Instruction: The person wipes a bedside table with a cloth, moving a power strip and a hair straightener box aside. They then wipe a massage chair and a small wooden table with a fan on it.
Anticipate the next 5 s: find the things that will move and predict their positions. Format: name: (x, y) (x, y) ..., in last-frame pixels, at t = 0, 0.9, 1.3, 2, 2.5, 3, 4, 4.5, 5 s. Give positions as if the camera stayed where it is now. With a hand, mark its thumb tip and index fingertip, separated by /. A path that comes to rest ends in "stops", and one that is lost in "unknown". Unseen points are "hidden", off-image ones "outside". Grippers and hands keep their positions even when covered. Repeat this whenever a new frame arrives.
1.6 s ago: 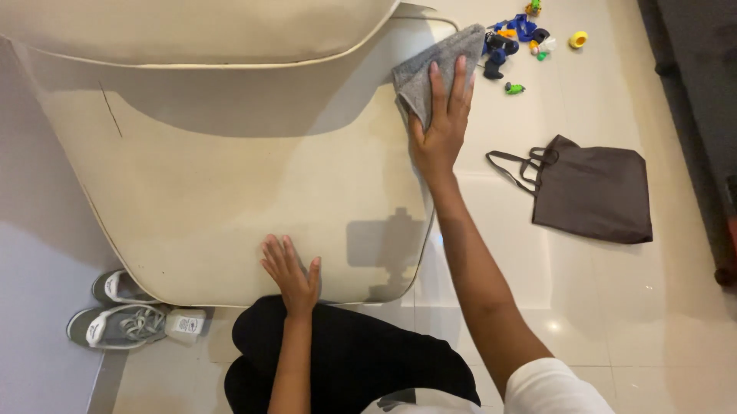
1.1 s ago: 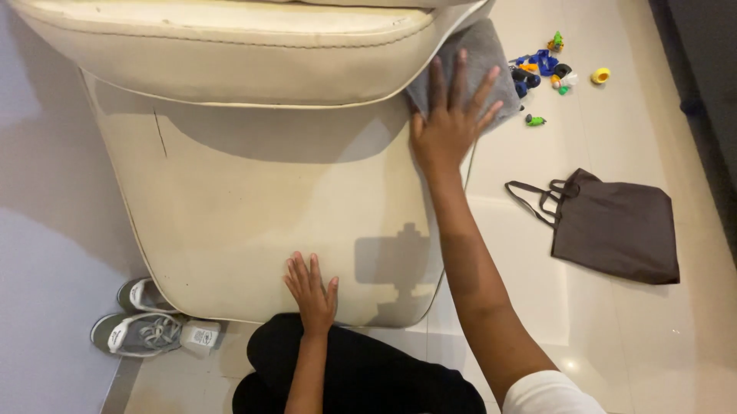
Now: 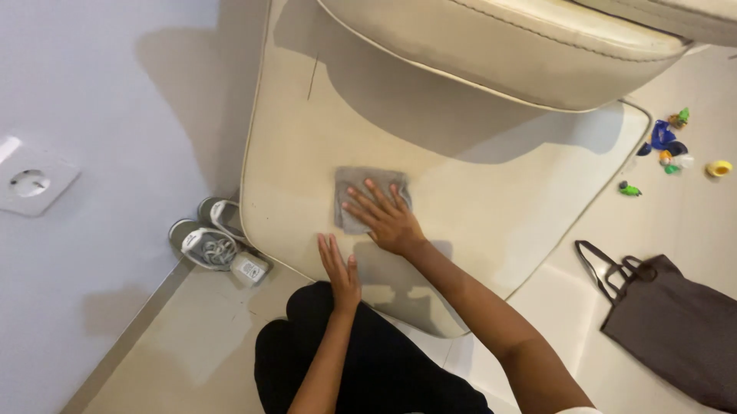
gray cleaning cloth: (371, 199) (315, 38) (488, 161) (492, 166) (326, 123) (417, 211) (578, 183) (376, 283) (359, 265)
left hand: (354, 256)/(334, 235) (371, 270)/(355, 245) (368, 265)/(344, 241) (383, 270)/(371, 243) (352, 272)/(325, 252) (361, 271)/(335, 245) (386, 275)/(370, 246) (346, 273)/(321, 253) (324, 278)/(296, 260)
right hand: (368, 221)/(349, 196) (300, 80)/(284, 42) (446, 181)/(461, 148) (456, 192)/(464, 161) (307, 165)/(288, 130) (399, 241)/(388, 211) (528, 200)/(565, 175) (371, 297)/(351, 283) (352, 277)/(332, 262)

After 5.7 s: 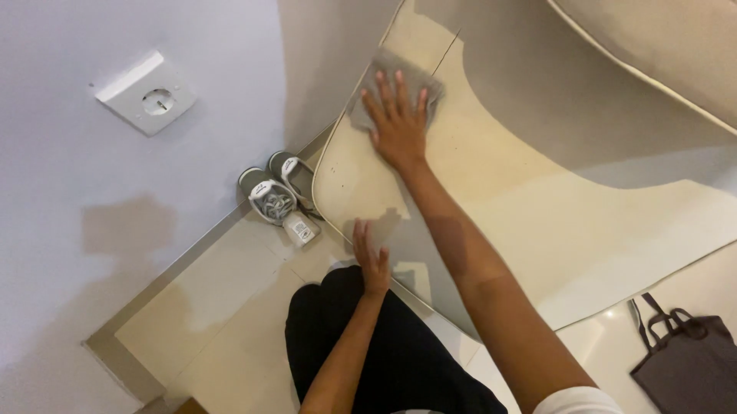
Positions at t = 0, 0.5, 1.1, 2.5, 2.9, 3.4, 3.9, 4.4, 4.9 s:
gray cleaning cloth: (397, 92) (428, 214) (520, 282) (655, 246) (531, 266) (627, 207) (575, 290) (415, 249) (419, 232)
left hand: (385, 247)/(367, 225) (384, 241)/(360, 218) (457, 259)/(447, 225) (490, 282)/(480, 246) (471, 267)/(459, 234) (442, 256)/(430, 228) (439, 253)/(428, 227) (386, 246)/(365, 229) (384, 247)/(360, 231)
right hand: (376, 128)/(363, 96) (421, 242)/(408, 215) (498, 292)/(497, 270) (599, 250)/(660, 237) (515, 271)/(513, 248) (568, 212)/(601, 189) (540, 293)/(553, 272) (410, 258)/(395, 241) (413, 244)/(396, 226)

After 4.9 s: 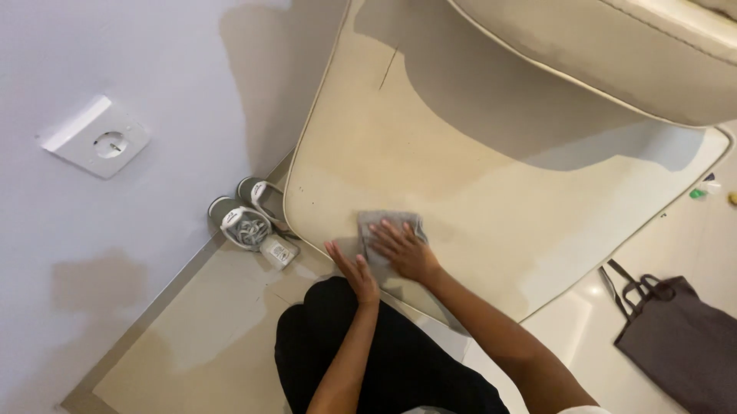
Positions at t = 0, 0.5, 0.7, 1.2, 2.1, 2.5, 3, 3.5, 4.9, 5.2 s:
gray cleaning cloth: (390, 236) (363, 87) (320, 199) (483, 194) (647, 241) outside outside outside outside outside
left hand: (359, 256)/(334, 244) (363, 266)/(343, 249) (338, 280)/(313, 269) (391, 261)/(361, 240) (473, 263)/(451, 225) (686, 353)/(635, 270) outside outside outside outside
right hand: (386, 249)/(368, 233) (341, 127)/(327, 89) (318, 225)/(300, 201) (446, 223)/(448, 192) (633, 270)/(660, 223) outside outside outside outside outside

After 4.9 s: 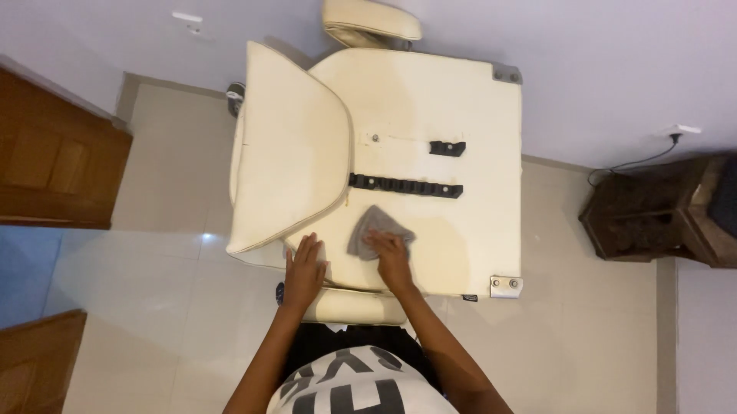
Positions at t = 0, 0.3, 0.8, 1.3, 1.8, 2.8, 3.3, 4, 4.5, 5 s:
gray cleaning cloth: (379, 233) (291, 200) (287, 179) (338, 139) (480, 160) outside outside outside outside outside
left hand: (325, 266)/(321, 243) (318, 277)/(315, 256) (284, 246)/(251, 222) (305, 243)/(280, 205) (308, 230)/(283, 201) (668, 400)/(677, 378) outside outside (719, 262)/(719, 244) (716, 271)/(719, 254)
right hand: (384, 247)/(369, 234) (300, 223)/(275, 208) (280, 202)/(269, 176) (342, 151)/(336, 146) (466, 186)/(480, 162) outside outside outside outside outside

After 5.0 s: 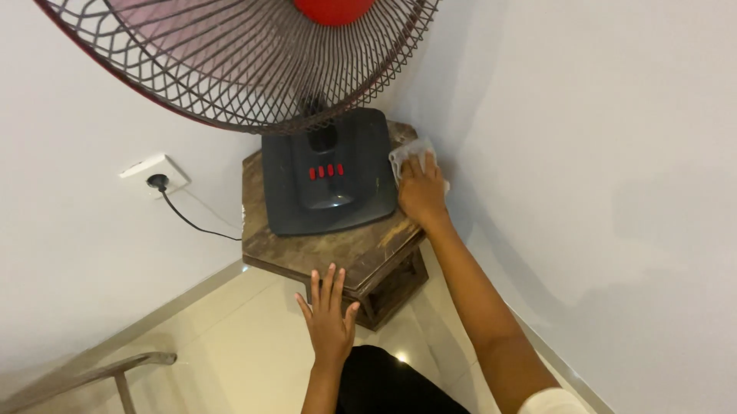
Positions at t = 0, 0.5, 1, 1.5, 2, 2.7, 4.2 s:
gray cleaning cloth: (415, 163) (431, 178) (436, 188) (308, 252) (434, 217) (264, 233) (346, 205)
left hand: (361, 298)/(342, 269) (366, 289)/(354, 267) (370, 292)/(358, 275) (323, 321)/(301, 299) (359, 291)/(347, 267) (311, 329)/(280, 304) (304, 222)/(277, 199)
right hand: (402, 178)/(408, 158) (440, 187)/(440, 172) (429, 205)/(424, 186) (308, 293)/(280, 279) (433, 235)/(414, 236) (261, 254)/(244, 239) (354, 228)/(326, 213)

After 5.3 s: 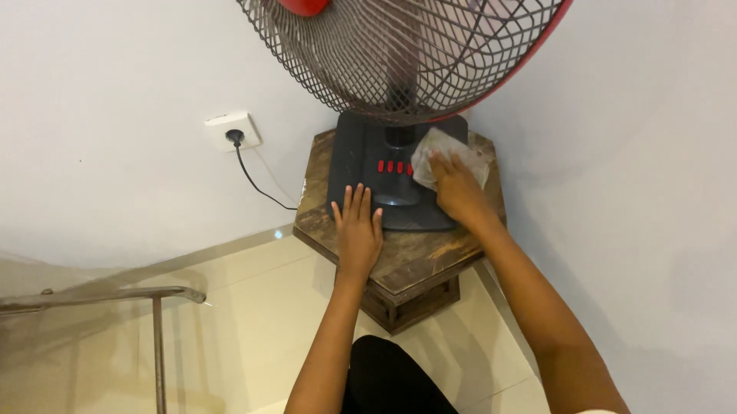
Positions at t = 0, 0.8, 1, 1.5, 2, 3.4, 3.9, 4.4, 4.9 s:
gray cleaning cloth: (448, 160) (346, 116) (340, 130) (370, 190) (432, 153) (436, 137) (444, 125) (457, 215) (353, 222)
left hand: (384, 213)/(372, 191) (332, 200)/(312, 176) (335, 202)/(313, 178) (337, 198)/(316, 172) (364, 191)/(361, 183) (364, 191)/(361, 181) (363, 192)/(359, 182) (349, 188)/(349, 176) (297, 229)/(293, 205)
right hand: (441, 182)/(433, 156) (345, 118)/(349, 117) (330, 146)/(325, 129) (371, 211)/(355, 189) (423, 164)/(419, 147) (417, 153)/(421, 132) (425, 126)/(434, 109) (434, 229)/(442, 205) (351, 245)/(332, 225)

